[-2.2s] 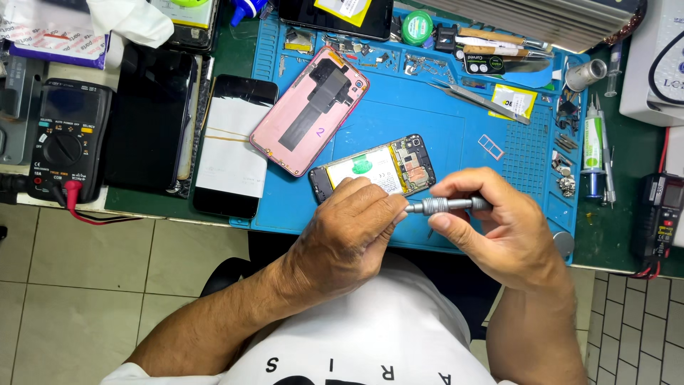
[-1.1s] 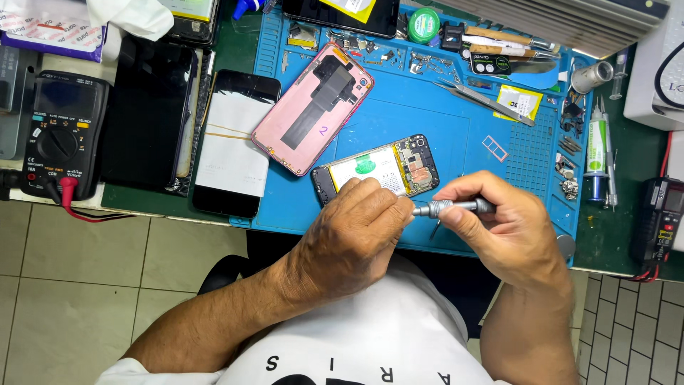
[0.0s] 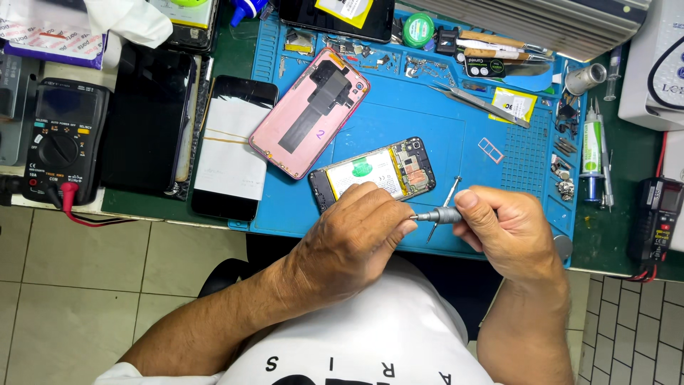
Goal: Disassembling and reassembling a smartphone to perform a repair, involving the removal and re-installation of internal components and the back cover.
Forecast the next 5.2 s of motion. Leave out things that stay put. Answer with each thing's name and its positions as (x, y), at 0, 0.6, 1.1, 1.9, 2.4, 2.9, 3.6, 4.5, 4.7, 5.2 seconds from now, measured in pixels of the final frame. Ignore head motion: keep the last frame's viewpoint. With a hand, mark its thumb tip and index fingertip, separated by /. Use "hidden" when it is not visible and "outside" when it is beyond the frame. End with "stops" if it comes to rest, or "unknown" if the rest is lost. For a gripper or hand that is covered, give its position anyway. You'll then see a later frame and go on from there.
grey precision screwdriver: (455, 215) (460, 214) (463, 209) (459, 210) (437, 205) (436, 206) (433, 207) (437, 218) stops
left hand: (411, 221)/(405, 226) (406, 216)/(400, 229) (411, 216)/(410, 209) (405, 203)/(403, 216) (417, 213)/(421, 198) (418, 208)/(427, 193) (416, 211)/(426, 192) (430, 214)/(439, 197) (424, 211)/(437, 199) (439, 224)/(420, 212)
right hand: (463, 195)/(457, 234) (469, 192)/(470, 229) (470, 185)/(473, 229) (464, 188)/(461, 228) (455, 225)/(457, 192) (481, 206)/(446, 217) (467, 218)/(459, 192) (450, 221)/(439, 233) (442, 233)/(434, 241) (445, 232)/(437, 224)

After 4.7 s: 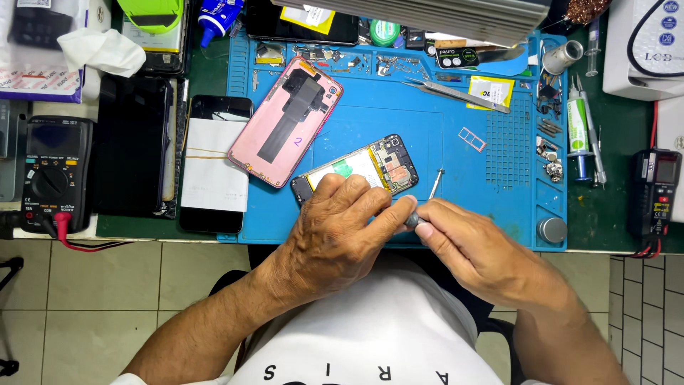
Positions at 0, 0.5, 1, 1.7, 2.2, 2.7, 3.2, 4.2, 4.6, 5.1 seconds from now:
left hand: (395, 211)/(408, 198) (408, 223)/(393, 212) (395, 220)/(393, 225) (407, 219)/(389, 216) (403, 218)/(373, 233) (382, 208)/(374, 229) (374, 207)/(371, 232) (400, 231)/(369, 246) (391, 229)/(367, 248) (393, 234)/(364, 232)
right hand: (422, 231)/(417, 239) (421, 229)/(415, 222) (424, 246)/(397, 223) (415, 232)/(408, 213) (415, 235)/(409, 215) (417, 234)/(410, 216) (414, 231)/(408, 212) (417, 233)/(412, 214) (411, 242)/(406, 213) (410, 245)/(406, 214)

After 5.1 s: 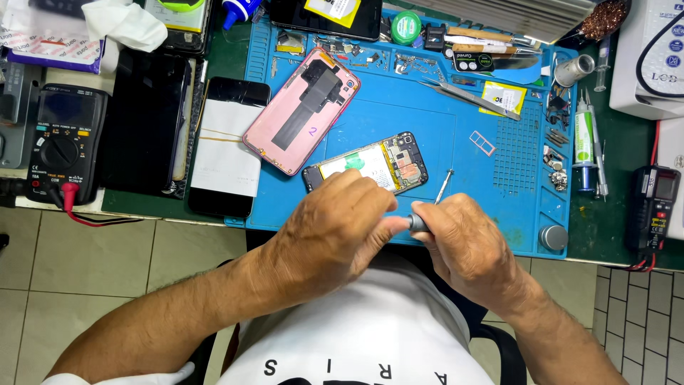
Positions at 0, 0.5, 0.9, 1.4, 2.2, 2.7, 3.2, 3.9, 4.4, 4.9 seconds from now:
grey precision screwdriver: (418, 222) (420, 221) (420, 219) (419, 218) (419, 229) (415, 232) (415, 231) (416, 245) (424, 243) (420, 241)
left hand: (406, 223)/(377, 221) (388, 211)/(380, 237) (408, 220)/(394, 219) (388, 205)/(387, 227) (397, 223)/(402, 222) (402, 228)/(380, 243) (393, 221)/(375, 243) (395, 232)/(383, 267) (405, 240)/(382, 249) (396, 225)/(387, 269)
right hand: (420, 237)/(417, 207) (422, 236)/(415, 209) (423, 235)/(415, 206) (421, 233)/(413, 208) (423, 245)/(410, 225) (419, 248)/(408, 223) (416, 247)/(408, 219) (413, 261)/(414, 231) (439, 239)/(415, 234) (432, 254)/(427, 233)

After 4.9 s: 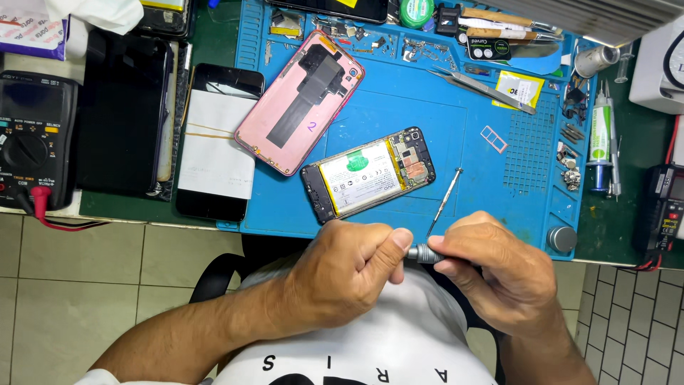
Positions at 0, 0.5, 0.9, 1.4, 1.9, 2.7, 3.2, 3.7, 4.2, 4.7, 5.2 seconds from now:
grey precision screwdriver: (430, 253) (441, 230) (453, 246) (478, 215) (473, 189) (430, 186) stops
left hand: (404, 237)/(393, 281) (405, 233)/(400, 236) (407, 235)/(402, 273) (401, 224)/(400, 192) (360, 180)/(353, 169) (361, 180)/(351, 173) (362, 180)/(349, 182) (362, 181)/(346, 191) stops
right hand: (441, 267)/(437, 245) (459, 219)/(445, 237) (469, 252)/(466, 236) (466, 216)/(501, 180) (455, 187)/(491, 151) (433, 197)/(419, 180) (445, 193)/(408, 166) (443, 199)/(412, 156) (420, 191)/(415, 157) (420, 199)/(410, 139) (430, 193)/(411, 154)

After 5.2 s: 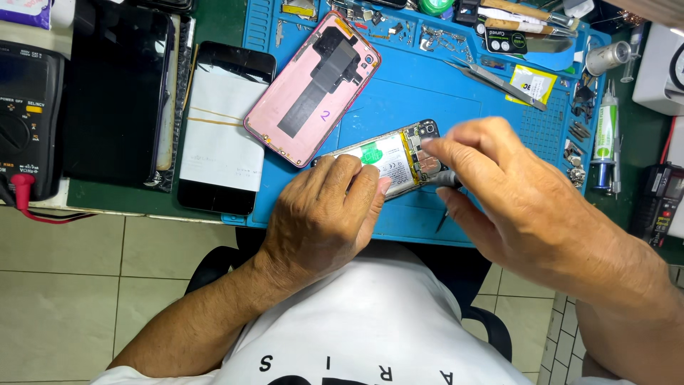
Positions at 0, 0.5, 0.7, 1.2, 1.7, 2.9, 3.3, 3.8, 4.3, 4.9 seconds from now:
grey precision screwdriver: (449, 179) (448, 176) (450, 179) (445, 184) (446, 176) (451, 176) (451, 173) (496, 178) (532, 182) (499, 181)
opened smartphone with exposed battery: (378, 166) (376, 165) (376, 166) (375, 167) (375, 166) (377, 164) (376, 162) (384, 160) (394, 168) (385, 176)
left hand: (382, 176)/(363, 185) (383, 176)/(361, 185) (382, 177)/(361, 188) (381, 177)/(360, 188) (381, 176)/(359, 189) (383, 176)/(361, 189) (384, 176)/(362, 185) (386, 175)/(367, 182) (358, 166)/(355, 136) (350, 204)/(341, 175)
right hand: (451, 187)/(434, 146) (435, 185)/(434, 162) (437, 199)/(440, 159) (467, 190)/(422, 167) (447, 186)/(433, 166) (451, 190)/(434, 135) (437, 184)/(455, 171) (449, 171)/(472, 188) (539, 181)/(539, 164) (500, 189)/(508, 172)

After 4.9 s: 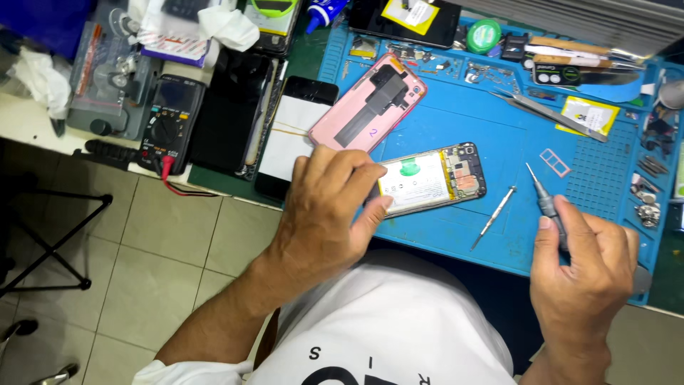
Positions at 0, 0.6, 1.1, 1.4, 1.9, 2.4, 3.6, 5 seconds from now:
grey precision screwdriver: (547, 205) (556, 208) (568, 202) stops
opened smartphone with exposed battery: (419, 181) (427, 178) (433, 176) (449, 184) (475, 197) (485, 185) (539, 148) (497, 175)
pink phone back cover: (367, 108) (367, 108) (367, 108) (367, 108) (373, 111) (379, 110) (451, 206) (457, 174)
left hand: (388, 203)/(382, 176) (432, 213)/(405, 164) (435, 213)/(427, 155) (427, 177)/(429, 163) (362, 97)/(343, 86) (365, 81)/(348, 97) (435, 204)/(473, 196) (466, 194)/(487, 170)
right hand: (553, 217)/(560, 199) (547, 218)/(569, 201) (584, 229)/(598, 216) (463, 248)/(456, 225) (482, 200)/(481, 172) (483, 191)/(483, 156) (493, 153)/(516, 123) (498, 170)/(484, 159)

